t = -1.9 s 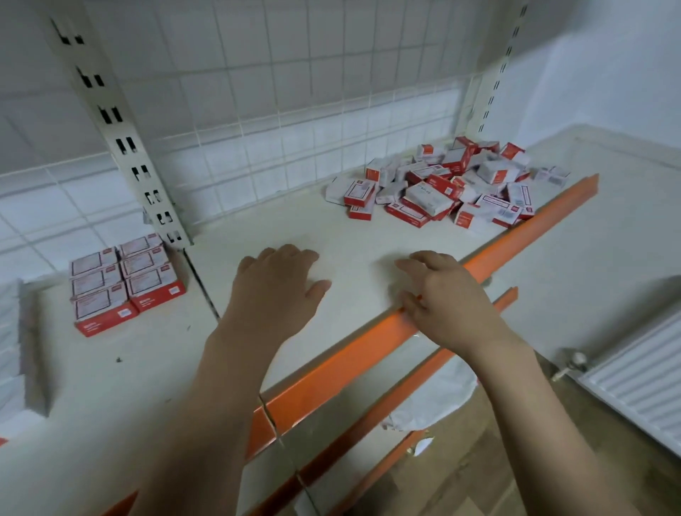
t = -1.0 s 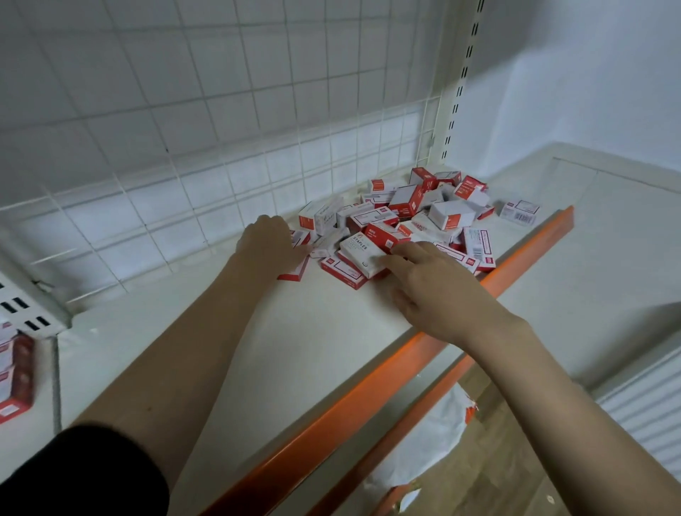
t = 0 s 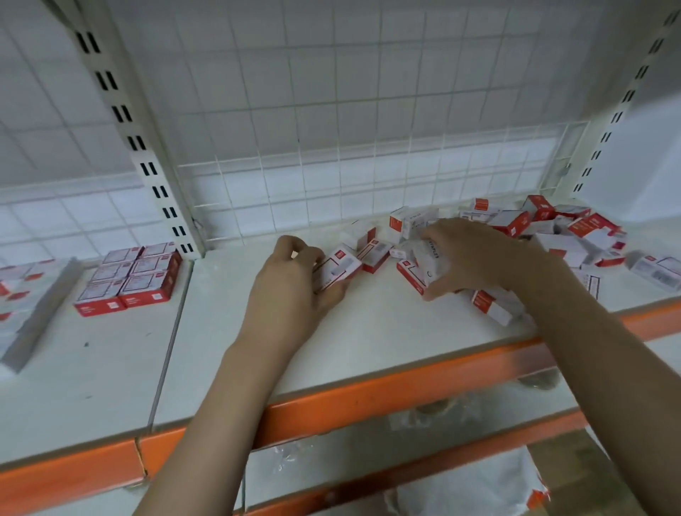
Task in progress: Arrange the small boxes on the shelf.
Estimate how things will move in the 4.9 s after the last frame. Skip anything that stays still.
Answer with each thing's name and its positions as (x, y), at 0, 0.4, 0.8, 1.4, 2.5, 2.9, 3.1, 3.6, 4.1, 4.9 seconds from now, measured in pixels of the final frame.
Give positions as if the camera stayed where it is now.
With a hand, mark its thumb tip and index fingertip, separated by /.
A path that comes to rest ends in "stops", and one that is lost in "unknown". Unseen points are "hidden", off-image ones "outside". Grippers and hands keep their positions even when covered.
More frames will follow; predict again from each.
flat red-and-white staple box: (336, 269) (319, 311) (233, 347) outside outside outside outside outside outside outside
white box printed STAPLES: (428, 262) (403, 295) (327, 318) (144, 327) (41, 340) outside outside outside outside outside
left hand: (338, 282)/(320, 258) (327, 324)/(311, 293) (244, 362)/(235, 325) outside outside outside outside outside outside outside
right hand: (416, 301)/(415, 240) (395, 326)/(382, 265) (326, 326)/(288, 292) (136, 342)/(115, 304) (25, 361)/(10, 321) outside outside outside outside outside

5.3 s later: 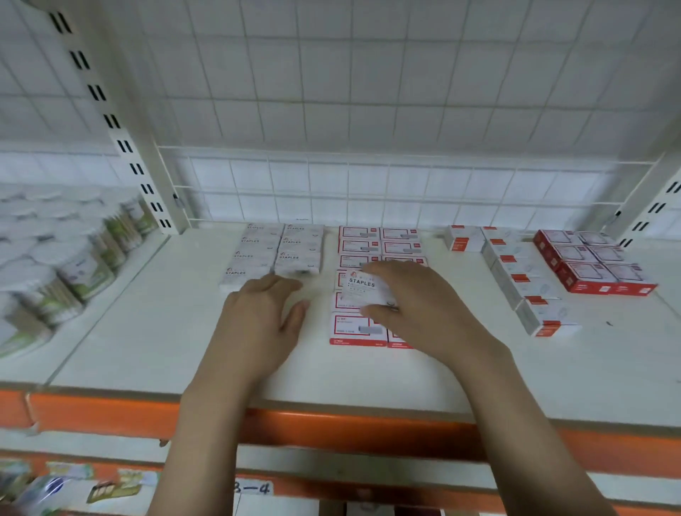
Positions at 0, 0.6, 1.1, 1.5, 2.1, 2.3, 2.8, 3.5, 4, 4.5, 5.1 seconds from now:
white box printed STAPLES: (367, 288) (287, 281) (286, 278) hidden hidden hidden hidden hidden hidden hidden hidden
left hand: (306, 300)/(299, 290) (246, 292)/(246, 290) (250, 301)/(251, 297) (316, 283)/(318, 274) outside outside outside outside outside outside outside
right hand: (359, 301)/(355, 259) (287, 288)/(290, 267) (290, 303)/(289, 285) (361, 293)/(361, 265) outside outside outside outside outside outside outside

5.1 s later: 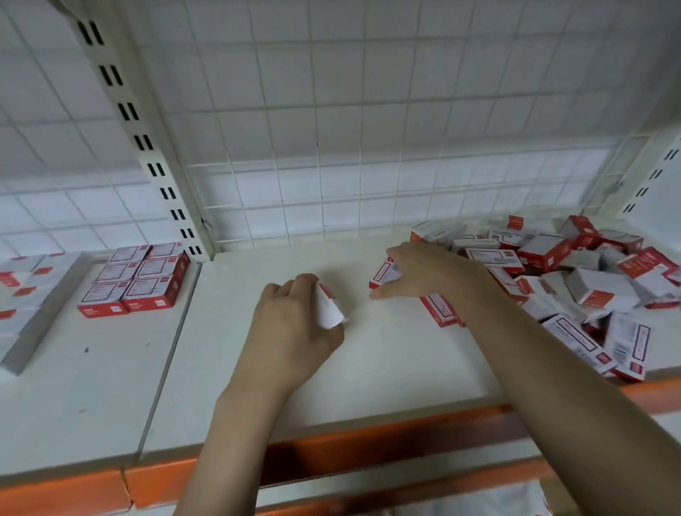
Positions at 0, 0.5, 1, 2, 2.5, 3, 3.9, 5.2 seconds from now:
small white box with orange label: (328, 306) (302, 336) (227, 364) outside outside (11, 356) outside outside
flat red-and-white staple box: (387, 275) (372, 293) (313, 339) (62, 388) (76, 355) (108, 335) outside (46, 348)
left hand: (336, 322)/(323, 292) (322, 351)/(291, 299) (260, 384)/(211, 328) outside outside (16, 392)/outside outside outside
right hand: (368, 296)/(396, 274) (355, 308)/(360, 253) (280, 370)/(299, 320) (1, 388)/(27, 387) (43, 375)/(36, 361) (76, 352)/(71, 307) outside outside/(6, 332)

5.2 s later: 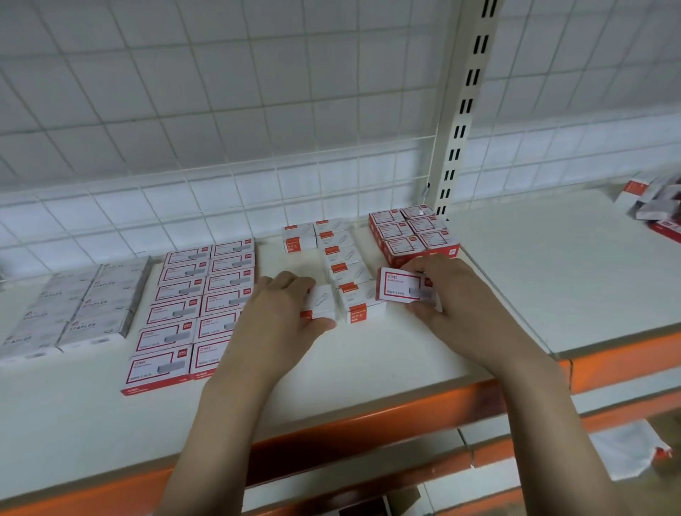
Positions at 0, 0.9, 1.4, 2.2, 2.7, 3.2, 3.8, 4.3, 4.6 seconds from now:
small white box with orange label: (319, 303) (305, 283) (301, 276) (302, 245) (302, 244) (301, 253) stops
flat red-and-white staple box: (405, 287) (380, 259) (375, 261) (375, 263) (375, 272) (341, 308) (222, 393) (223, 386) (229, 381)
left hand: (335, 313)/(316, 275) (308, 288)/(301, 264) (296, 298)/(303, 261) (301, 273)/(306, 236) (302, 273)/(303, 248) (237, 317)/(250, 276) (132, 397)/(154, 341) (144, 389)/(159, 332) (193, 373)/(197, 314)
right hand: (410, 301)/(401, 269) (378, 266)/(374, 241) (372, 268)/(368, 243) (372, 269)/(367, 243) (371, 281)/(365, 253) (342, 325)/(331, 288) (218, 400)/(203, 363) (229, 396)/(209, 371) (244, 391)/(246, 357)

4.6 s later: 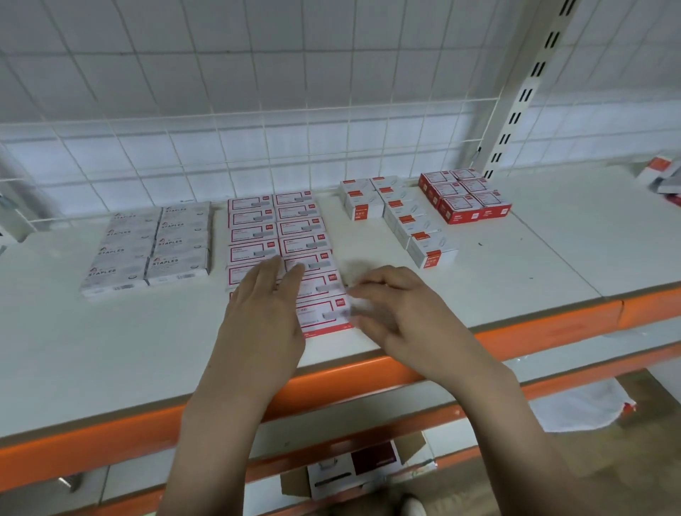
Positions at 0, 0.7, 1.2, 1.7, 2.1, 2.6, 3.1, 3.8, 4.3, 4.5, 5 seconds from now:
flat red-and-white staple box: hidden outside outside outside outside outside outside outside (655, 231) (626, 238) (533, 254)
thick red box with white top: hidden outside outside outside outside outside outside outside outside outside (650, 233)
left hand: (302, 301)/(300, 249) (574, 275)/(594, 228) outside outside outside outside outside outside outside outside/(667, 190) (606, 268)/(579, 227)
right hand: (353, 317)/(346, 290) (679, 293)/(671, 267) outside outside outside outside outside outside outside outside (627, 258)/(624, 204)

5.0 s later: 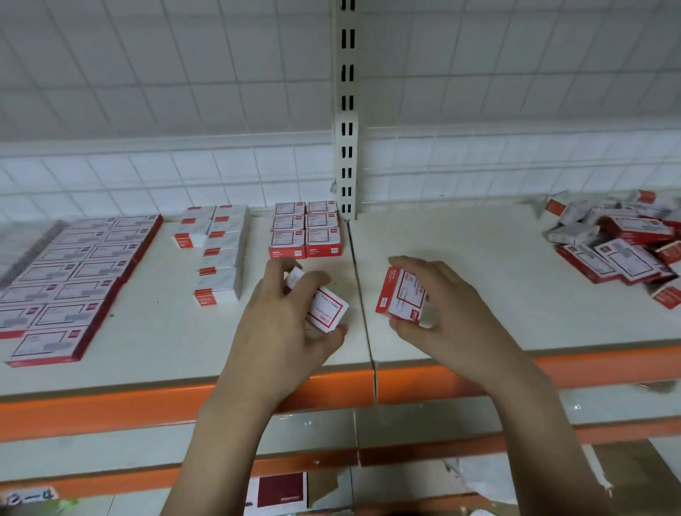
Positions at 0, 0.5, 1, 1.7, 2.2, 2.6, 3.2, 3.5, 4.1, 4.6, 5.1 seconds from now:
flat red-and-white staple box: (319, 302) (314, 297) (319, 304) (316, 282) (271, 261) (267, 263) (238, 264) (181, 270) (91, 301) (98, 333) (31, 359)
thick red box with white top: (402, 295) (398, 301) (398, 300) (378, 294) (341, 270) (331, 271) (323, 261) (333, 257) stops
left hand: (348, 330)/(330, 279) (306, 317)/(308, 275) (321, 320)/(318, 283) (322, 299)/(310, 265) (266, 271)/(254, 245) (255, 279)/(247, 247) (223, 276)/(217, 247) (167, 277)/(156, 253) (66, 340)/(68, 280) (79, 358)/(52, 316) (30, 367)/outside
right hand: (391, 320)/(386, 257) (374, 324)/(378, 284) (389, 320)/(385, 258) (371, 301)/(365, 275) (332, 277)/(329, 254) (336, 284)/(319, 268) (306, 262)/(299, 242) (257, 272)/(254, 253) (183, 302)/(182, 278) (199, 319)/(194, 294) (172, 336)/(171, 309)

